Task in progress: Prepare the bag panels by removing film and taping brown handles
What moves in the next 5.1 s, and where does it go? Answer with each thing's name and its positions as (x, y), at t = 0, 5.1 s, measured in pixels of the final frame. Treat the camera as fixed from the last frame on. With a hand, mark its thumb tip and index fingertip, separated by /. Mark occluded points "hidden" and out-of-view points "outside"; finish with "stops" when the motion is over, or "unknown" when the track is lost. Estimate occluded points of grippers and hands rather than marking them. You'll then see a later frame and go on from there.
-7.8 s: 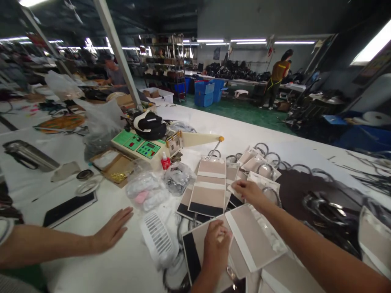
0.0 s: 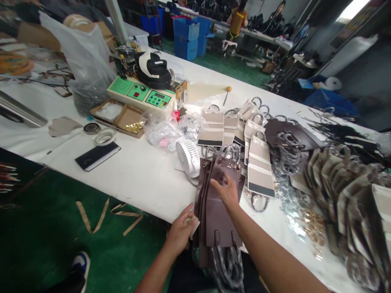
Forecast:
stack of brown bag panels: (219, 208) (226, 212)
right hand: (214, 181)/(226, 174) (244, 203)/(239, 192)

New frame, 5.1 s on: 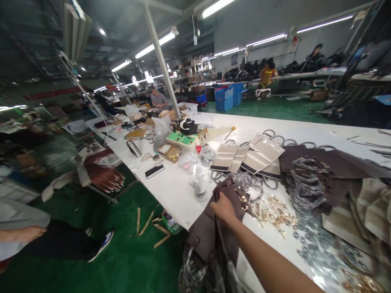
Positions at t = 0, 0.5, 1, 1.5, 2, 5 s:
stack of brown bag panels: (217, 221) (211, 227) (208, 223) stops
stack of beige bag panels: (235, 158) (235, 158) (235, 158) (235, 158) (235, 158) (256, 162)
strip of tape on backing paper: hidden hidden (244, 276) (316, 259) (279, 205) hidden
right hand: (214, 202)/(217, 197) (216, 220)/(213, 213) (253, 278)/(243, 262) (327, 248)/(320, 256) (286, 188)/(280, 184) (265, 159)/(274, 159)

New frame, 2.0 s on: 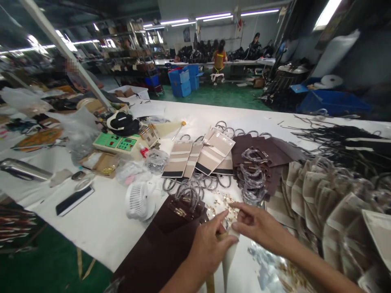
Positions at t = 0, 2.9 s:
stack of beige bag panels: (188, 158) (211, 161)
right hand: (234, 226)/(229, 214) (219, 159)/(227, 157)

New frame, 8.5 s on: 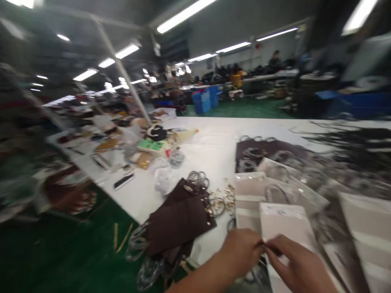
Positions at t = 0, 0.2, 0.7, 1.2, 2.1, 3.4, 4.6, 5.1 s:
strip of tape on backing paper: hidden (274, 245) (276, 238) (275, 237) (272, 235) (271, 236) (265, 237) (274, 233)
left hand: (272, 256)/(276, 258) (271, 251)/(273, 252) (274, 239)/(276, 242) (280, 247)/(280, 251) (269, 238)/(274, 237) (269, 238)/(272, 236) (271, 242)/(264, 244) (275, 239)/(274, 242)
right hand: (272, 255)/(270, 257) (279, 246)/(279, 252) (282, 240)/(281, 240) (310, 221)/(309, 226) (303, 209)/(305, 204) (286, 205)/(286, 208) (277, 226)/(273, 223) (281, 235)/(278, 237)

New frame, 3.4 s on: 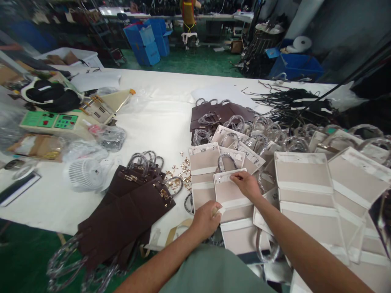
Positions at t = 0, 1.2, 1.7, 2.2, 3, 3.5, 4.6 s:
strip of tape on backing paper: (219, 211) (214, 220) (221, 213) (218, 207) (212, 199) (211, 207) (209, 204)
left hand: (218, 214)/(221, 209) (220, 223)/(213, 228) (223, 218)/(222, 219) (217, 208)/(218, 210) (215, 198)/(211, 203) (212, 205)/(208, 215) (208, 206)/(210, 209)
right hand: (232, 177)/(232, 178) (225, 209)/(221, 204) (228, 214)/(226, 216) (222, 181)/(221, 183) (221, 175)/(222, 177) (213, 213)/(210, 205) (214, 204)/(214, 206)

